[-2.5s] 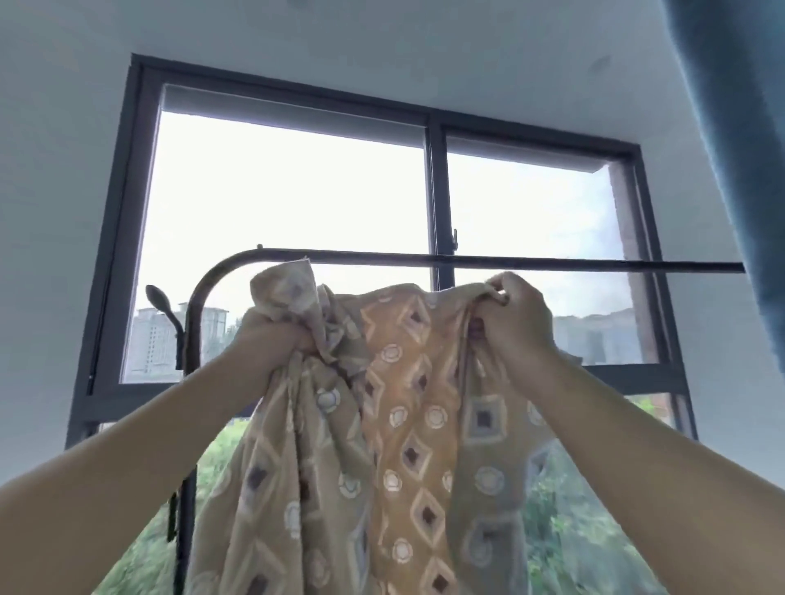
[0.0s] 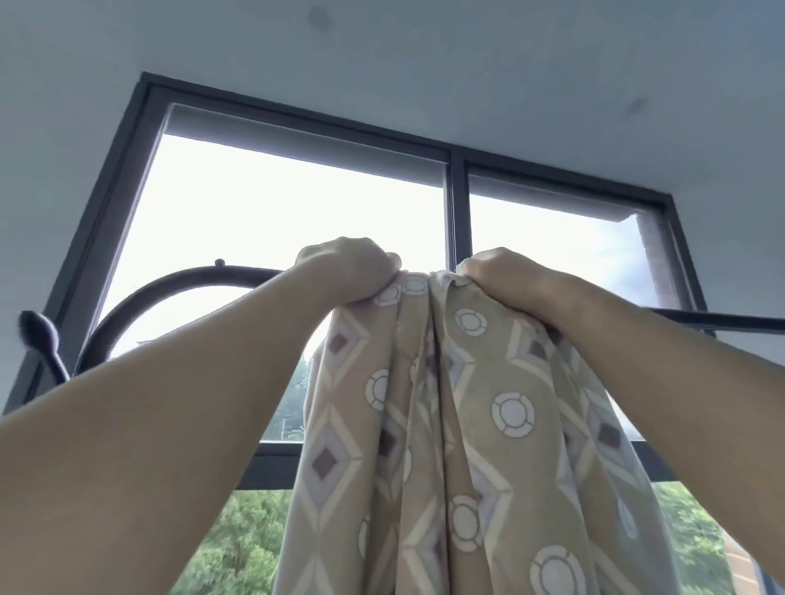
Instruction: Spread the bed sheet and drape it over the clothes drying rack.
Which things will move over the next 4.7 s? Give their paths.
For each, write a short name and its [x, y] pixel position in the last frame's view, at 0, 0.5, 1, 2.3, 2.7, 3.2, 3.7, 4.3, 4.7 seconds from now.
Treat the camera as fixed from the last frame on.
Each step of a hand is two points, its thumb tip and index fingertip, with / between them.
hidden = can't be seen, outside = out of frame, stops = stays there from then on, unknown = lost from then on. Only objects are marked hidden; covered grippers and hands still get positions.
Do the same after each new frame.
beige patterned bed sheet: hidden [475, 516] outside outside outside [457, 475] [424, 369] [419, 471] [415, 554]

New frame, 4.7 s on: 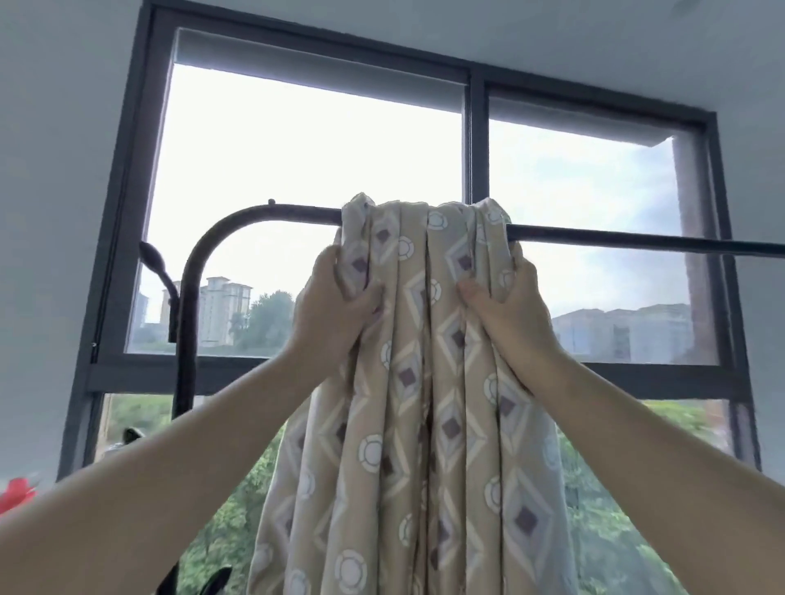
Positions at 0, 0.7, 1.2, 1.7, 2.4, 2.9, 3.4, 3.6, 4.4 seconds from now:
beige patterned bed sheet: [420, 405] [420, 487] [432, 502] [448, 357] [417, 343] [413, 351] [410, 397] [407, 404] [396, 342]
left hand: [381, 275]/[359, 247] [387, 520]/[387, 482] [381, 323]/[395, 320] [401, 150]/[409, 156] [366, 221]/[356, 232] [364, 213]/[360, 228] [387, 247]/[342, 212] [380, 273]/[346, 274] [356, 134]/[347, 146]
right hand: [460, 274]/[488, 252] [424, 564]/[440, 501] [478, 364]/[478, 348] [497, 191]/[493, 180] [424, 191]/[437, 236] [451, 202]/[450, 221] [451, 252]/[477, 237] [433, 293]/[451, 291] [446, 165]/[453, 166]

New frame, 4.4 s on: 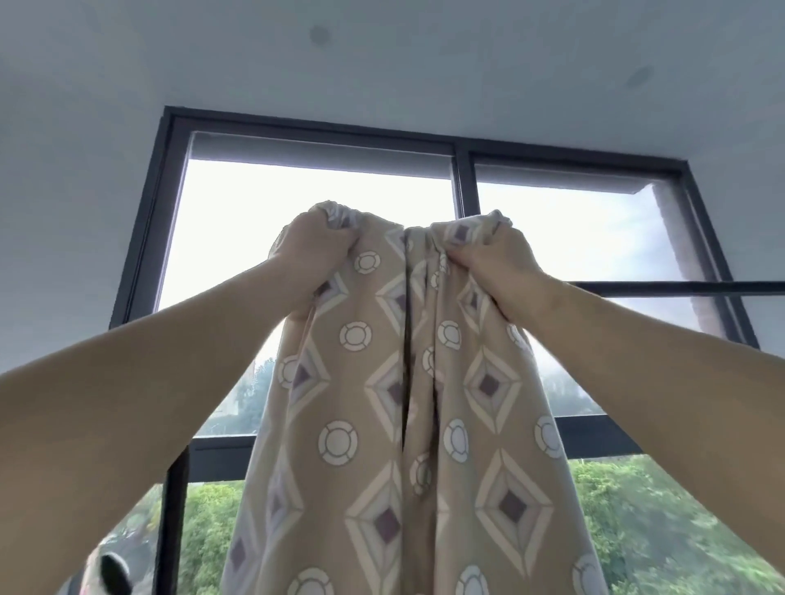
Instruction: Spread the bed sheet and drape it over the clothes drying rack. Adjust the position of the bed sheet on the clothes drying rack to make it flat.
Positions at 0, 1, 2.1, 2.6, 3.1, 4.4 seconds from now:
beige patterned bed sheet: [411, 417] [482, 415] [464, 421] [411, 428] [338, 437] [311, 443]
left hand: [358, 221]/[350, 231] [403, 260]/[393, 276] [346, 244]/[348, 254] [233, 262]/[239, 276] [126, 283]/[65, 270] [203, 292]/[210, 316]
right hand: [443, 241]/[450, 240] [468, 267]/[458, 284] [465, 271]/[454, 279] [401, 271]/[395, 279] [337, 275]/[338, 288] [315, 272]/[318, 282]

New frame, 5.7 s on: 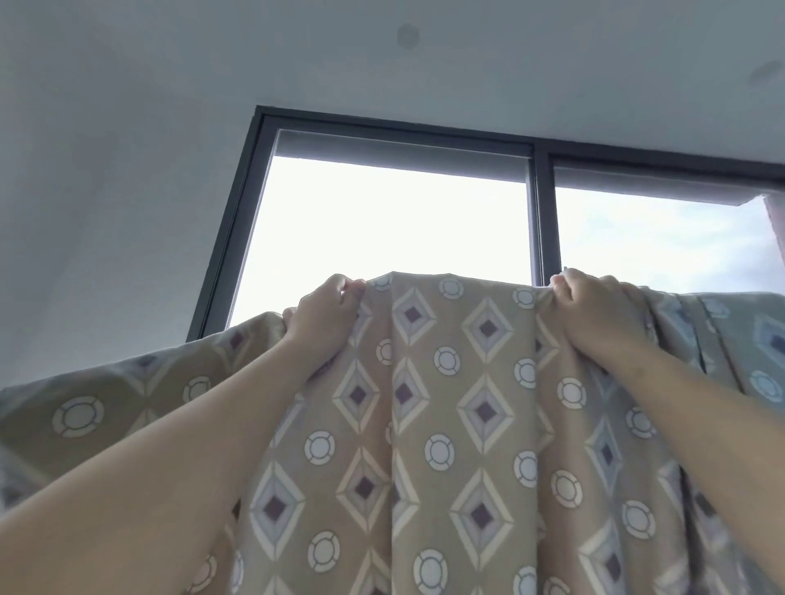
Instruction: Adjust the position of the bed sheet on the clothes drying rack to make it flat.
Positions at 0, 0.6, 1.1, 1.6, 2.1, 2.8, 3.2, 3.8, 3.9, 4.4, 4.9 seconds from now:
beige patterned bed sheet: [460, 442] [450, 439] [475, 449] [462, 454] [426, 459] [441, 465] [478, 478] [522, 461] [518, 460] [541, 468] [605, 452]
left hand: [353, 274]/[354, 297] [321, 258]/[325, 289] [457, 265]/[442, 280] [419, 259]/[401, 270] [317, 268]/[297, 271] [338, 288]/[309, 289] [473, 246]/[462, 221] [505, 247]/[474, 273] [503, 249]/[475, 271] [559, 257]/[526, 280] [691, 262]/[648, 281]
right hand: [558, 275]/[554, 294] [481, 273]/[482, 282] [511, 274]/[504, 284] [526, 271]/[527, 287] [499, 283]/[531, 277] [516, 282]/[531, 275] [526, 274]/[521, 260] [602, 262]/[608, 291] [559, 265]/[552, 276] [604, 261]/[584, 278] [723, 270]/[694, 280]

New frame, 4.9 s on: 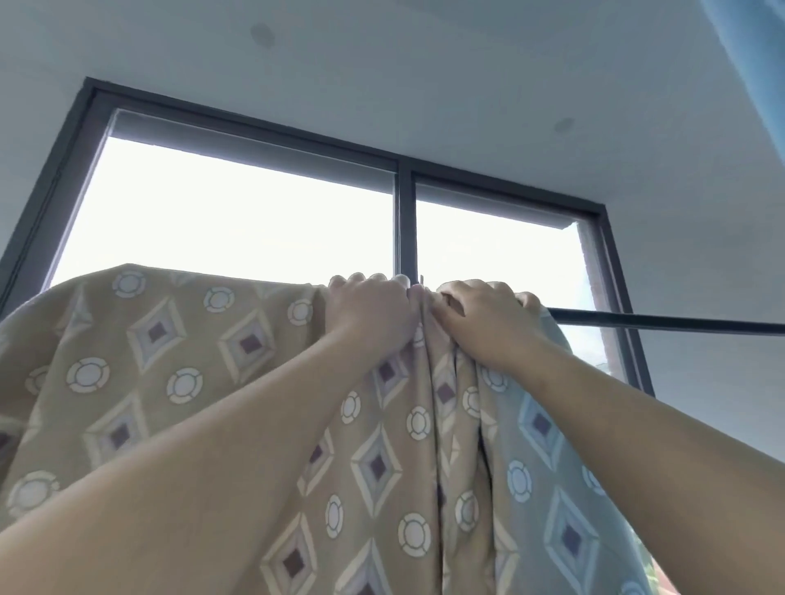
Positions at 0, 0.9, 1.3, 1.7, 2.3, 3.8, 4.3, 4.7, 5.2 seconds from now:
beige patterned bed sheet: [343, 448] [379, 444] [368, 443] [365, 440] [443, 443] [505, 437] [514, 440] [520, 435] [529, 434]
left hand: [415, 278]/[400, 293] [400, 285]/[386, 323] [404, 278]/[388, 299] [397, 278]/[384, 306] [504, 296]/[500, 309] [544, 290]/[527, 319] [555, 284]/[538, 318] [561, 278]/[544, 321] [577, 275]/[553, 315]
right hand: [432, 286]/[431, 293] [452, 295]/[456, 318] [449, 288]/[447, 310] [485, 297]/[482, 310] [541, 305]/[522, 313] [574, 319]/[574, 318] [605, 298]/[598, 304] [639, 287]/[633, 287] [707, 278]/[699, 280]

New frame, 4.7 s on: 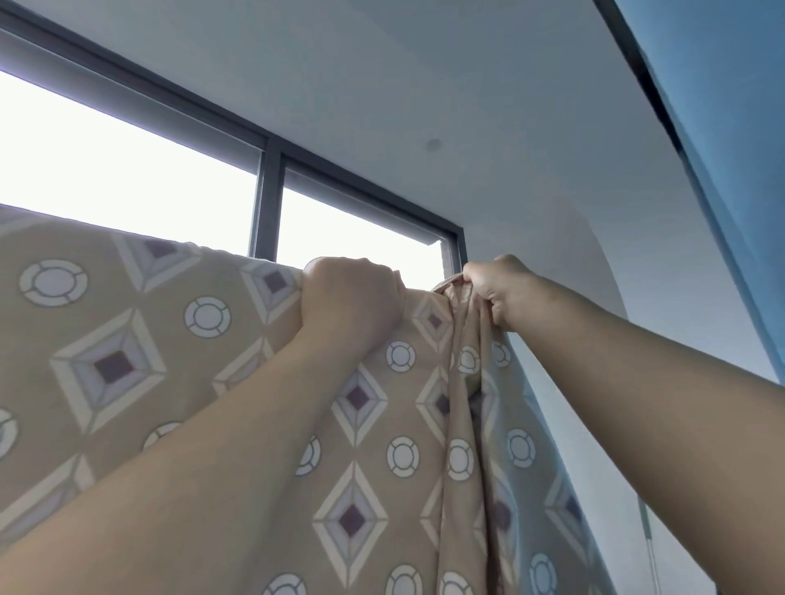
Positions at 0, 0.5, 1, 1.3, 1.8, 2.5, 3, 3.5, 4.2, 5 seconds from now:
beige patterned bed sheet: [331, 442] [345, 439] [371, 430] [388, 427] [418, 430] [390, 431] [390, 430] [382, 429] [388, 431] [428, 443]
left hand: [390, 256]/[368, 303] [406, 254]/[377, 297] [405, 252]/[376, 293] [411, 259]/[385, 300] [459, 270]/[419, 300] [416, 262]/[387, 304] [417, 267]/[386, 309] [406, 268]/[376, 309] [420, 274]/[392, 302] [467, 303]/[468, 314]
right hand: [468, 279]/[462, 279] [522, 278]/[517, 281] [494, 290]/[487, 290] [510, 293]/[514, 301] [578, 325]/[585, 316] [531, 292]/[522, 302] [469, 295]/[463, 303] [467, 301]/[455, 310] [472, 299]/[457, 305] [483, 315]/[461, 310]

